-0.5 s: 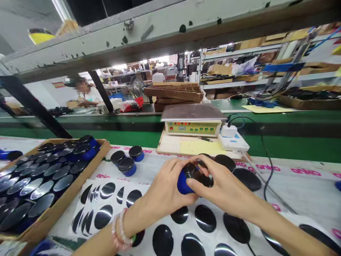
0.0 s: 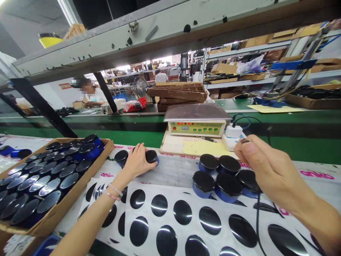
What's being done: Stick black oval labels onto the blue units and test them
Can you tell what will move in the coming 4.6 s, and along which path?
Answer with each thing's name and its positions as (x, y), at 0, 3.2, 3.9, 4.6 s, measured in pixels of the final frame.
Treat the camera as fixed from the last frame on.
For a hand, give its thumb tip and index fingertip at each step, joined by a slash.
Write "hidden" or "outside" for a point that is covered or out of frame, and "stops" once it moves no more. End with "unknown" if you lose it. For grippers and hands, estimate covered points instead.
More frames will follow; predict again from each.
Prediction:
black test cable: (259, 206) outside outside outside
blue unit with black top: hidden outside (207, 233) (210, 238)
left hand: (154, 162)/(148, 152) outside/(259, 238) (191, 198)/(219, 206) (194, 201)/(217, 208)
right hand: (241, 145)/(248, 162) outside (262, 255)/outside outside

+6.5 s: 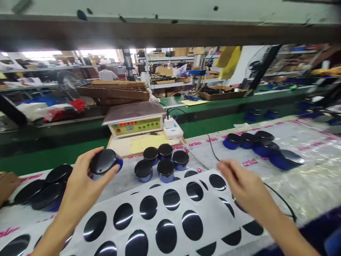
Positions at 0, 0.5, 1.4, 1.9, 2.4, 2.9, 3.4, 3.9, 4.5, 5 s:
black test cable: (277, 192) (256, 186) (207, 170) (210, 167) (208, 166) (213, 164) (235, 165) (210, 154) (216, 168) (215, 168)
blue unit with black top: (106, 164) (132, 160) stops
blue unit with black top: (232, 141) (212, 157) (132, 222) (147, 218) (151, 207) (152, 221) (130, 178) (126, 177) stops
blue unit with black top: hidden hidden (231, 147) (231, 147) (231, 147) (231, 147) (249, 140) (204, 176) (131, 222) (142, 218)
left hand: (124, 167)/(113, 150) (139, 171)/(140, 158) (115, 210)/(137, 187) (159, 234)/(141, 185) (143, 225)/(160, 223) (156, 229)/(159, 193) (136, 180)/(128, 164) (161, 214)/(169, 193) (132, 202)/(155, 187) (138, 199)/(154, 185)

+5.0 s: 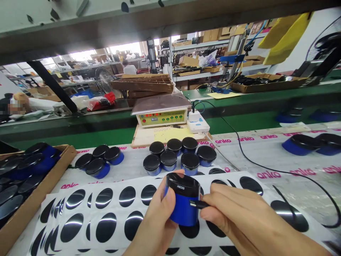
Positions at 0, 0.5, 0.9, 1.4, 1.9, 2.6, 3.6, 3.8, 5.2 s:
black test cable: (264, 167) (262, 167) (261, 166) (259, 169) (285, 167) (290, 177) (271, 166) (264, 168) (270, 167)
blue unit with black top: (183, 198) (177, 199) (182, 198) (188, 191) (212, 191) (211, 140) (206, 142) stops
blue unit with black top: (300, 144) (300, 144) (300, 144) (300, 144) (300, 144) (303, 142) (178, 201) (170, 198) (165, 189)
left hand: (171, 183)/(183, 174) (187, 205)/(173, 175) (203, 221)/(183, 177) (188, 209)/(202, 214) (204, 195)/(207, 167) (217, 147)/(210, 135) (156, 174)/(178, 169) (158, 181)/(169, 165) (180, 210)/(180, 179)
right hand: (206, 212)/(213, 227) (210, 210)/(222, 229) (205, 203)/(205, 219) (206, 209)/(204, 221) (238, 208)/(226, 206) (297, 135)/(313, 141) (206, 206)/(203, 211) (204, 203)/(202, 210) (229, 217)/(217, 214)

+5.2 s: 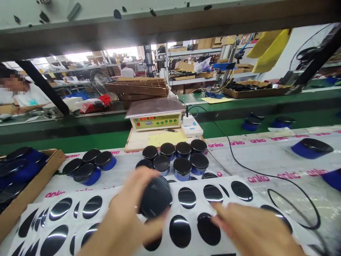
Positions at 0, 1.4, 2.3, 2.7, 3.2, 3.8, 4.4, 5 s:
black test cable: (256, 172) (225, 163) (241, 168) (270, 177) (273, 179) (275, 175) (267, 175) (218, 163)
blue unit with black top: (144, 166) (144, 166) (148, 168) (150, 170) stops
blue unit with black top: (155, 197) (176, 184) (100, 177) stops
blue unit with black top: (183, 149) (183, 149) (183, 149) (183, 149) (183, 149) (167, 150) (170, 149) (158, 173)
blue unit with black top: (199, 164) (199, 164) (199, 164) (199, 164) (190, 145) (184, 152) hidden hidden
blue unit with black top: (161, 164) (161, 164) (161, 164) (166, 169) (178, 170) stops
blue unit with black top: (182, 169) hidden (180, 165) (199, 169) stops
left hand: (170, 218)/(170, 186) (187, 206)/(183, 165) (158, 178)/(153, 157) (171, 182)/(166, 159) (190, 184)/(179, 156) (173, 153)/(170, 144) (179, 163)/(169, 135) (168, 186)/(158, 153)
right hand: (218, 224)/(207, 221) (179, 181)/(174, 161) (185, 169)/(192, 166) (190, 157)/(200, 156) (188, 152)/(192, 144) (188, 159)/(189, 153) (175, 145)/(178, 141) (153, 167)/(167, 165)

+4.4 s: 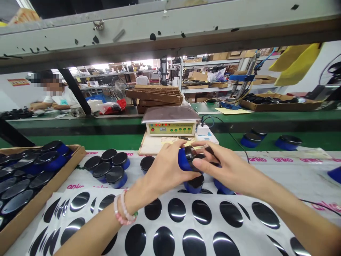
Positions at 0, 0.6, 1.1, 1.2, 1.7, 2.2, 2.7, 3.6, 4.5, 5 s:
black test cable: (304, 201) (241, 185) (251, 183) (255, 183) (266, 189) (275, 190) (279, 193) (282, 194) (288, 182) (293, 184)
blue unit with black top: (148, 164) (148, 164) (148, 164) (148, 164) (148, 164) (148, 164) (149, 166) (169, 160) stops
blue unit with black top: (162, 159) (162, 159) (162, 159) (162, 159) (181, 152) (180, 158) (185, 160) stops
blue unit with black top: (189, 159) (178, 181) (90, 179) (79, 179) stops
blue unit with black top: (194, 183) (192, 181) (190, 179) (192, 181) (184, 173) (193, 178) stops
blue unit with black top: (224, 187) (224, 187) (224, 187) (224, 187) (224, 187) (224, 187) (225, 178) (226, 181) stops
blue unit with black top: hidden hidden hidden hidden hidden hidden (238, 140) (244, 136) (321, 173) (321, 173)
blue unit with black top: hidden hidden hidden hidden hidden hidden hidden hidden (241, 133) (261, 141)
left hand: (197, 174)/(187, 144) (187, 196)/(178, 161) unknown
right hand: (195, 155)/(196, 151) (173, 174)/(185, 175) (188, 189)/(197, 185) (188, 190)/(195, 188) (187, 181)/(188, 183) (197, 189)/(204, 187) (221, 182)/(228, 188) (245, 143)/(248, 140) (245, 137)/(249, 134) (247, 136)/(253, 133)

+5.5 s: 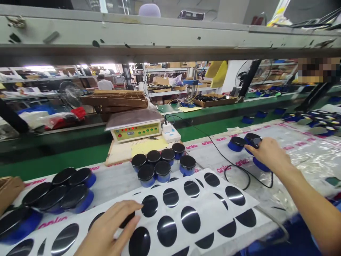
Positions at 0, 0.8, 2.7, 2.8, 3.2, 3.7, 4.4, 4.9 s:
black test cable: (232, 165) (224, 156) (201, 151) stops
blue unit with black top: (163, 171) (163, 171) (163, 171) (163, 171) (163, 171) (163, 171) (163, 170) (177, 190)
blue unit with black top: (188, 165) (180, 168) (96, 181) stops
blue unit with black top: (253, 142) (247, 151) hidden hidden hidden hidden hidden hidden
black oval label: hidden hidden (161, 233) (161, 233) (161, 233) (154, 231) (179, 189) (197, 159)
left hand: (136, 216)/(141, 210) (183, 184)/(181, 156) (122, 230)/(123, 201) (118, 229)/(120, 202) (105, 232)/(110, 205) (104, 233)/(109, 206) (170, 177)/(163, 160) (191, 207)/(172, 179)
right hand: (244, 144)/(256, 143) (181, 172)/(177, 154) unknown

